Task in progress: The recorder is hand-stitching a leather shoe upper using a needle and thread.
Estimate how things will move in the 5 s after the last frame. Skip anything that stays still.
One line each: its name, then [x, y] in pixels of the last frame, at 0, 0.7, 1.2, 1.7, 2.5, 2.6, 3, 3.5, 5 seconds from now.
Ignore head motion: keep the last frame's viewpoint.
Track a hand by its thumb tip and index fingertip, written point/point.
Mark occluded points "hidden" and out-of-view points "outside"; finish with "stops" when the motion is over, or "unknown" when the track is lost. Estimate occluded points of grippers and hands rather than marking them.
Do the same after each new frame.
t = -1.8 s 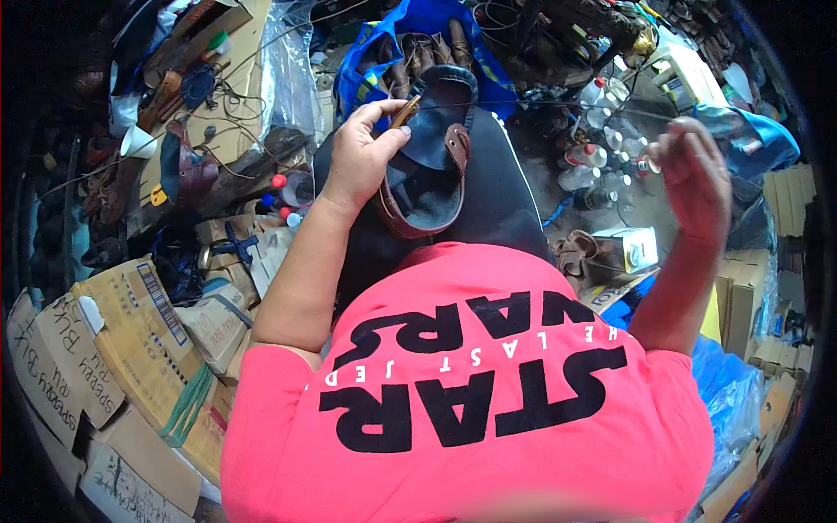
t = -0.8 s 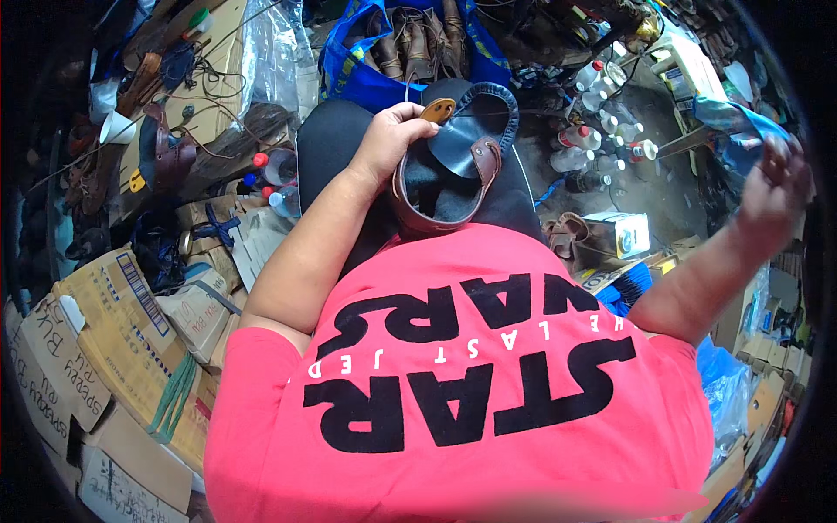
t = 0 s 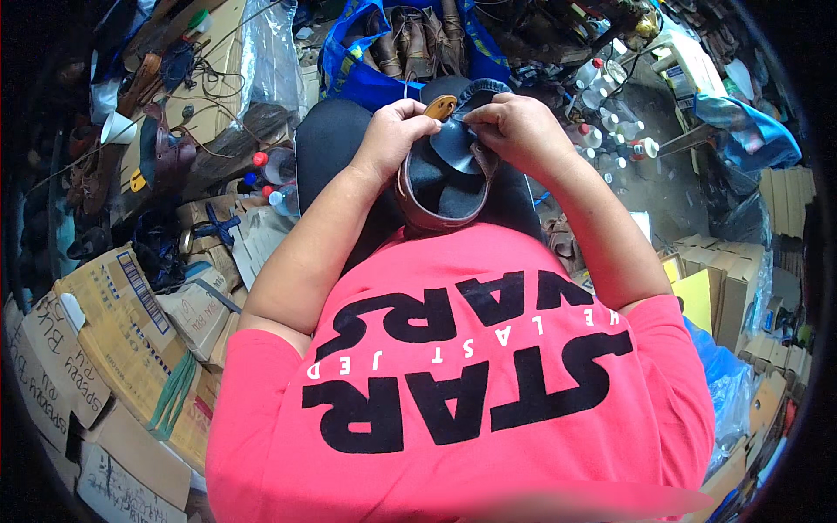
brown and navy leather shoe upper: [449, 158] [450, 161] [446, 158] [463, 160] [489, 108] [502, 104] [509, 113] [500, 109] [465, 132]
needle with dark stitching thread: [460, 123] [459, 119] [443, 119] [475, 117] [509, 138] [513, 144] [526, 160] [520, 114] [505, 141]
left hand: [437, 125]/[438, 120] [444, 131]/[440, 126] [430, 121]/[435, 113] [457, 115]/[463, 111] [463, 121]/[476, 86] [466, 129]/[483, 93] [472, 141]/[493, 104] [463, 136]/[479, 102] [489, 132]/[477, 100]
right hand: [483, 131]/[472, 119] [477, 126]/[470, 122] [477, 131]/[454, 116] [495, 122]/[479, 117] [507, 109]/[504, 94] [513, 113]/[508, 101] [523, 124]/[510, 108] [517, 121]/[516, 110] [519, 147]/[519, 145]

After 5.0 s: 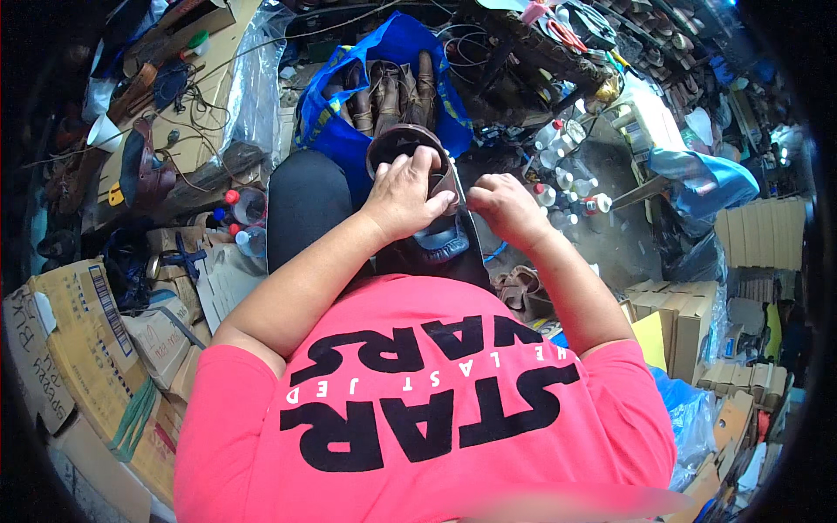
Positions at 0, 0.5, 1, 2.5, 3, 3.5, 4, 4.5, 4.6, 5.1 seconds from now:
brown and navy leather shoe upper: [426, 194] [418, 196] [397, 181] [357, 189] [276, 143] [259, 119] [315, 121] [426, 167] stops
needle with dark stitching thread: [462, 203] [455, 200] [500, 188] [399, 163] [347, 224] [429, 218] [436, 206] [501, 207] [500, 206] [467, 186]
left hand: [448, 194]/[440, 163] [432, 194]/[425, 187] [421, 203]/[402, 190] [371, 166]/[375, 177] [284, 109]/[281, 123] [274, 113]/[267, 118] [324, 116]/[322, 113] [438, 173]/[419, 155] [438, 181]/[419, 172] [429, 183]/[417, 175]
right hand: [475, 208]/[474, 206] [482, 210]/[474, 207] [623, 175]/[613, 175] [421, 125]/[418, 117] [420, 188]/[423, 180] [498, 253]/[503, 273] [487, 224]/[491, 211] [614, 236]/[612, 233] [635, 234]/[634, 229] [490, 192]/[485, 184]

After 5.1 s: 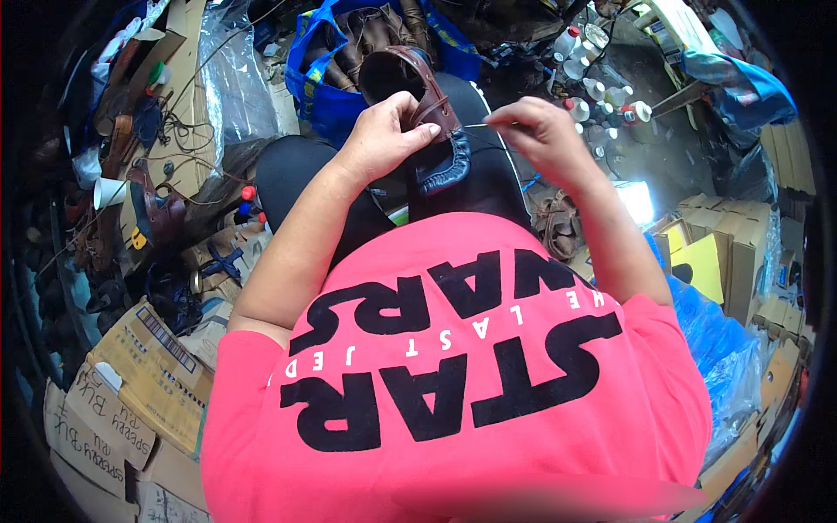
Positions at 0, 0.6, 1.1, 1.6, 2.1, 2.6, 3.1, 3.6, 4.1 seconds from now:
brown and navy leather shoe upper: [424, 118] [425, 120] [434, 123] [445, 126] [449, 124] [442, 123] [431, 109] [457, 84] [443, 101]
needle with dark stitching thread: [476, 126] [469, 126] [488, 119] [493, 115] [494, 113] [489, 113] [442, 130] [387, 155] [251, 110]
left hand: [434, 130]/[419, 124] [426, 136]/[429, 126] [450, 117]/[466, 104] [459, 123]/[473, 107] [461, 121]/[474, 105] [462, 116]/[468, 105] [445, 125]/[444, 103] [369, 162]/[363, 160] [125, 128]/[130, 152]
right hand: [504, 128]/[496, 120] [487, 130]/[478, 121] [483, 125]/[476, 121] [492, 122]/[483, 118] [497, 117]/[484, 113] [496, 113]/[497, 109] [470, 142]/[465, 86] [482, 110]/[482, 55] [475, 121]/[460, 66]

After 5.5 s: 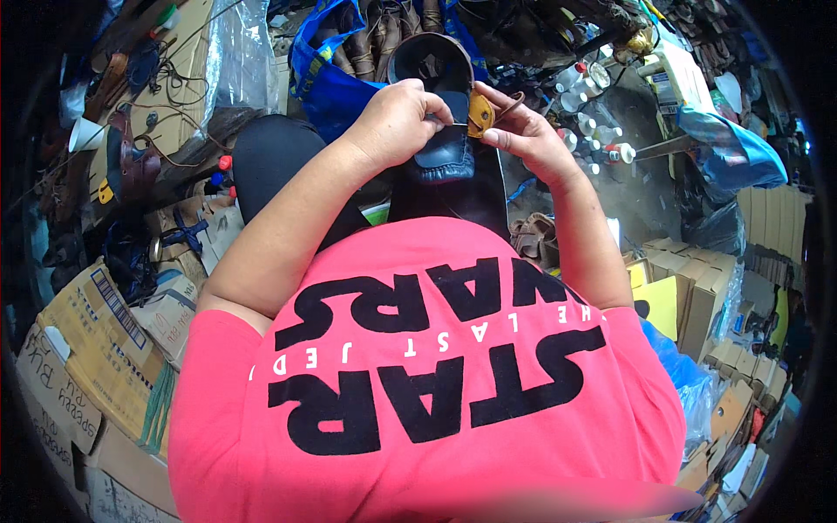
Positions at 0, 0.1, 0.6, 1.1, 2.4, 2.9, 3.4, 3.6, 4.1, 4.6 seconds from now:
brown and navy leather shoe upper: [442, 111] [442, 111] [434, 127] [436, 128] [424, 129] [424, 127] [423, 127] [424, 127] [446, 122] [453, 129]
needle with dark stitching thread: [456, 124] [464, 126] [470, 118] [476, 109] [457, 136] [456, 137] [454, 139] [453, 139] [477, 144] [491, 141]
left hand: [437, 127]/[446, 120] [443, 129]/[450, 121] [469, 113]/[440, 96] [452, 109]/[437, 112] [435, 134]/[430, 129] [431, 134]/[429, 129] [431, 133]/[431, 127] [433, 133]/[431, 128] [461, 135]/[469, 112] [470, 132]/[482, 113]
right hand: [485, 135]/[477, 86] [481, 139]/[472, 90] [472, 128]/[474, 123] [490, 103]/[484, 107] [477, 144]/[469, 132] [473, 145]/[466, 132] [473, 144]/[466, 133] [471, 142]/[465, 132] [484, 148]/[482, 142] [499, 142]/[487, 136]

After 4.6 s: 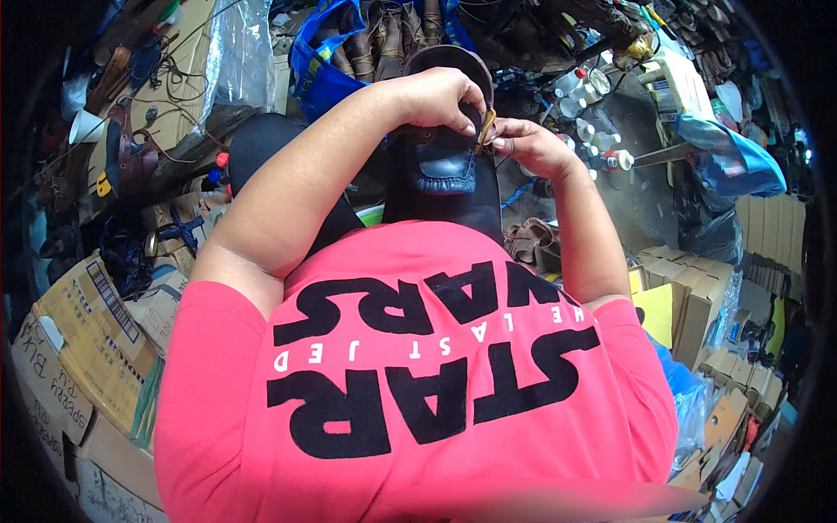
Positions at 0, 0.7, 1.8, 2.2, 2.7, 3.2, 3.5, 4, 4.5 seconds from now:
brown and navy leather shoe upper: [449, 131] [446, 129] [453, 124] [428, 144] [373, 141] [379, 143] [372, 151] [367, 153] [356, 154]
needle with dark stitching thread: [487, 144] [486, 140] [422, 164] [356, 147] [285, 133] [499, 146] [529, 132] [509, 120] [425, 139]
left hand: [466, 135]/[478, 116] [471, 135]/[481, 115] [410, 161]/[404, 158] [396, 73]/[413, 80] [119, 159]/[118, 150] [421, 132]/[398, 117] [401, 126]/[395, 131] [400, 128]/[392, 131] [401, 134]/[392, 132]
right hand: [495, 145]/[483, 139] [494, 143]/[486, 138] [464, 149]/[459, 92] [447, 140]/[432, 81] [410, 148]/[402, 88] [544, 168]/[548, 170] [631, 156]/[626, 147] [610, 124]/[601, 109] [454, 152]/[443, 139]

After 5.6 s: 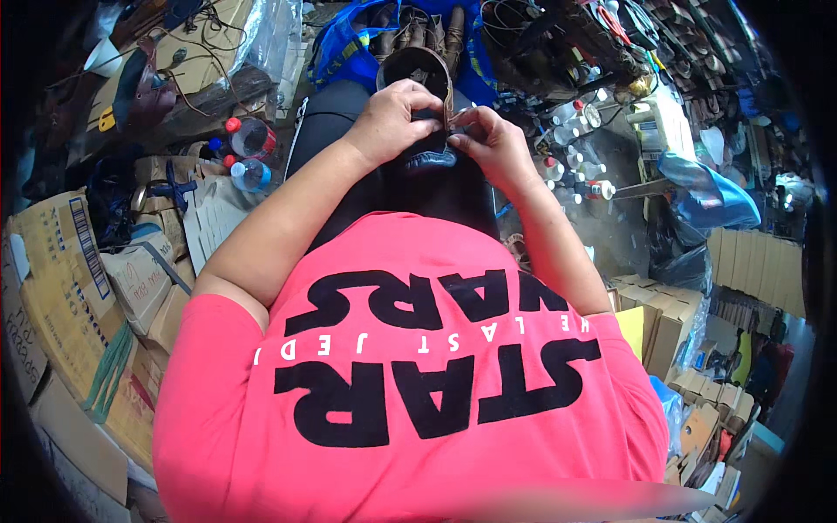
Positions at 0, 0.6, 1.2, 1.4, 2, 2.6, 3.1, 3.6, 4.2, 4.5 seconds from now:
brown and navy leather shoe upper: [422, 111] [434, 120] [414, 144] [413, 152] [413, 152] [413, 152] [413, 152] [413, 152] [413, 152] [421, 137]
needle with dark stitching thread: [447, 135] [354, 105] [261, 88] [281, 113] [552, 142] [494, 121] [490, 169] [485, 159] [447, 133] [501, 151]
left hand: [435, 126]/[441, 110] [431, 119]/[432, 115] [125, 84]/[122, 85] [122, 94]/[117, 92] [360, 153]/[344, 131] [455, 116]/[453, 113] [301, 96]/[305, 89] [323, 152]/[326, 118] [373, 59]/[389, 95] [320, 68]/[309, 107]
right hand: [452, 140]/[459, 125] [434, 140]/[445, 88] [439, 163]/[440, 114] [456, 163]/[455, 121] [664, 108]/[649, 87] [518, 175]/[509, 161] [554, 144]/[550, 135] [523, 189]/[521, 166] [515, 72]/[495, 95] [568, 122]/[565, 151]

